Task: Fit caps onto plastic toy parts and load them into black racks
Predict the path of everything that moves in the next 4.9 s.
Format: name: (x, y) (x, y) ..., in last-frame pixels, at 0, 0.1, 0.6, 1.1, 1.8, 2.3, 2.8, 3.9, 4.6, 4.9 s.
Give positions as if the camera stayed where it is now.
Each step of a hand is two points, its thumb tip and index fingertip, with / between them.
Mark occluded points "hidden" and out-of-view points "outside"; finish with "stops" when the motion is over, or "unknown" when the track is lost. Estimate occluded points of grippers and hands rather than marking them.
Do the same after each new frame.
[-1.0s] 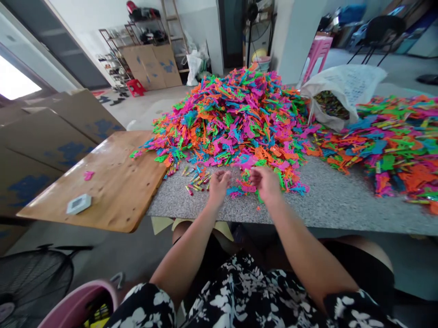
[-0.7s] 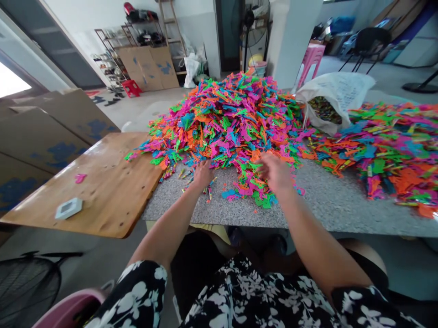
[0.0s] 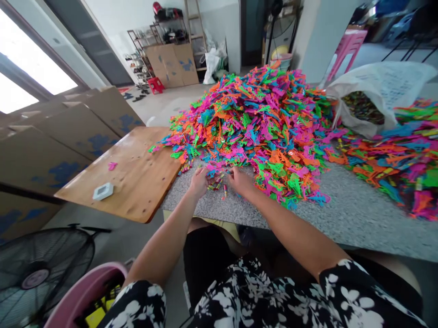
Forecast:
pink plastic toy gun: (214, 170) (216, 171) (227, 173) (231, 177) (238, 185) (368, 113) hidden hidden hidden hidden
pink plastic toy gun: hidden hidden hidden hidden hidden hidden hidden (238, 182) (245, 189) (263, 192)
left hand: (213, 168)/(210, 169) (216, 171)/(213, 171) (236, 176)/(232, 172) (235, 180)/(233, 171) (243, 190)/(247, 179) (224, 164)/(222, 158) (217, 158)/(217, 159) (236, 182)/(236, 185) (241, 188)/(235, 193) (243, 184)/(241, 182)
right hand: (228, 176)/(228, 174) (229, 174)/(229, 172) (241, 173)/(239, 172) (246, 179)/(242, 176) (248, 185)/(247, 184) (334, 155)/(331, 150) (223, 192)/(225, 192) (240, 175)/(237, 174) (246, 184)/(242, 185) (269, 182)/(272, 189)

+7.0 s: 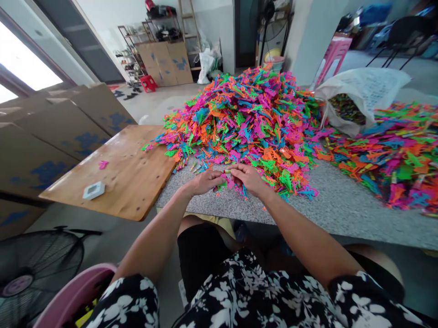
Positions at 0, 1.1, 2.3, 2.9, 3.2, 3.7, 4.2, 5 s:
orange and pink plastic toy gun: hidden hidden (208, 168) (222, 180) (222, 181) (224, 184) (316, 120) hidden
left hand: (227, 180)/(222, 187) (206, 167)/(205, 170) (209, 168)/(207, 171) (225, 180)/(221, 185) (224, 179)/(220, 183) (226, 182)/(220, 187) (204, 168)/(203, 168) (199, 170)/(197, 171)

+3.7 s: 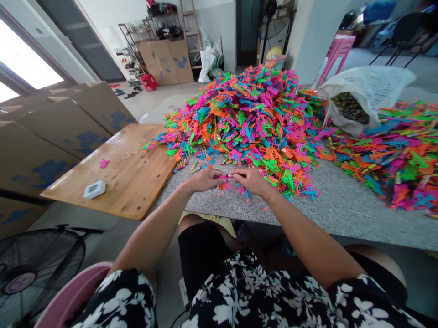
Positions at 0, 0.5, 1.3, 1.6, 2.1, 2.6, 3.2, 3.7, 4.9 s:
orange and pink plastic toy gun: (225, 183) (320, 119) hidden hidden hidden hidden hidden hidden hidden
blue plastic toy gun: hidden (204, 170) (199, 168) (203, 168) (206, 168) (210, 170) (215, 174) (287, 135) hidden
small yellow cylindrical cap: hidden hidden hidden hidden (218, 170) (221, 170) (226, 173) (293, 144) hidden
left hand: (228, 182)/(222, 187) (205, 167)/(204, 167) (201, 170)/(198, 170) (203, 167)/(202, 168) (206, 168)/(205, 170) (214, 169)/(214, 172) (221, 176)/(221, 182) (217, 165)/(215, 166) (220, 171)/(221, 173)
right hand: (234, 177)/(229, 178) (302, 148)/(293, 151) (217, 180)/(216, 175) (217, 180)/(215, 177) (216, 175)/(217, 174) (224, 172)/(221, 168) (228, 176)/(225, 173) (288, 150)/(283, 146) (225, 165)/(224, 165)

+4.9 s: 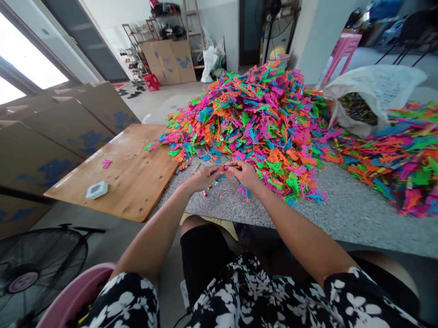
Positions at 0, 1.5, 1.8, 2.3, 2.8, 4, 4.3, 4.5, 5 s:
orange plastic toy gun: hidden hidden hidden (206, 165) (212, 167) (227, 171) (228, 174) (230, 174) (232, 177)
left hand: (223, 174)/(224, 175) (205, 165)/(204, 166) (189, 158)/(180, 150) (206, 170)/(208, 163) (215, 168)/(218, 164) (237, 174)/(233, 172) (239, 179)/(236, 178) (239, 182)/(236, 181) (240, 184)/(234, 185)

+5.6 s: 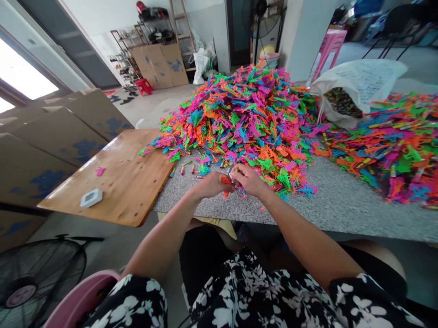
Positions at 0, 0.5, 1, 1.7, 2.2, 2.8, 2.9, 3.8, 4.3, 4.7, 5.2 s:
orange plastic toy gun: (226, 183) (418, 88) hidden hidden hidden hidden hidden hidden hidden hidden hidden
green and blue plastic toy gun: hidden (204, 170) (202, 163) (208, 169) (213, 169) (222, 170) (222, 170) hidden hidden hidden hidden
pink and green plastic toy gun: hidden hidden hidden hidden hidden hidden hidden (199, 158) (215, 163) (221, 162) (224, 163)
left hand: (234, 189)/(232, 191) (204, 166)/(200, 166) (207, 164)/(202, 166) (212, 169)/(208, 170) (215, 168)/(212, 167) (224, 170)/(221, 173) (226, 170)/(223, 173) (206, 163)/(200, 162) (215, 161)/(215, 163) (221, 160)/(226, 164) (224, 163)/(229, 164)
right hand: (232, 175)/(233, 178) (284, 148)/(277, 150) (223, 181)/(225, 178) (221, 176)/(222, 174) (224, 172)/(223, 172) (225, 181)/(228, 183) (227, 179)/(231, 184) (228, 182)/(229, 183) (226, 169)/(229, 168) (228, 171)/(228, 171) (231, 169)/(233, 170)

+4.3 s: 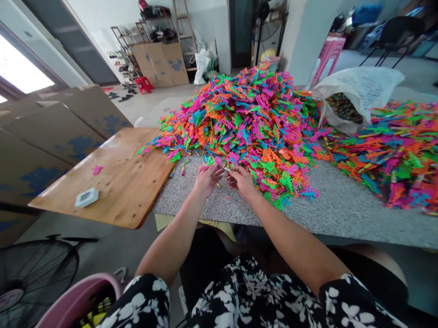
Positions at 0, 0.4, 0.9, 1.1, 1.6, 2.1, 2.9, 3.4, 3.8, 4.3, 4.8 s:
pink and green plastic toy gun: (217, 165) (224, 164) (226, 165) (227, 165) (230, 164) (318, 108) hidden hidden hidden hidden hidden
blue and orange plastic toy gun: hidden hidden hidden hidden hidden hidden (216, 165) (220, 172) (220, 170) (224, 172) (225, 171)
small yellow cylindrical cap: (228, 169) (229, 172) (231, 173) (231, 172) (234, 172) (311, 130) hidden hidden hidden hidden hidden
left hand: (217, 163)/(217, 164) (223, 162)/(228, 166) (227, 165)/(231, 166) (226, 163)/(232, 167) (229, 166)/(233, 168) (210, 166)/(211, 167) (221, 167)/(218, 162) (222, 182)/(221, 170) (224, 170)/(221, 161) (228, 170)/(224, 167) (229, 170)/(225, 166)
right hand: (229, 171)/(231, 170) (231, 173)/(231, 173) (234, 171)/(236, 172) (234, 172)/(235, 171) (236, 172)/(236, 170) (294, 139)/(291, 136) (218, 183)/(221, 179) (231, 176)/(231, 174) (232, 176)/(233, 176) (231, 178)/(232, 178) (235, 177)/(236, 177)

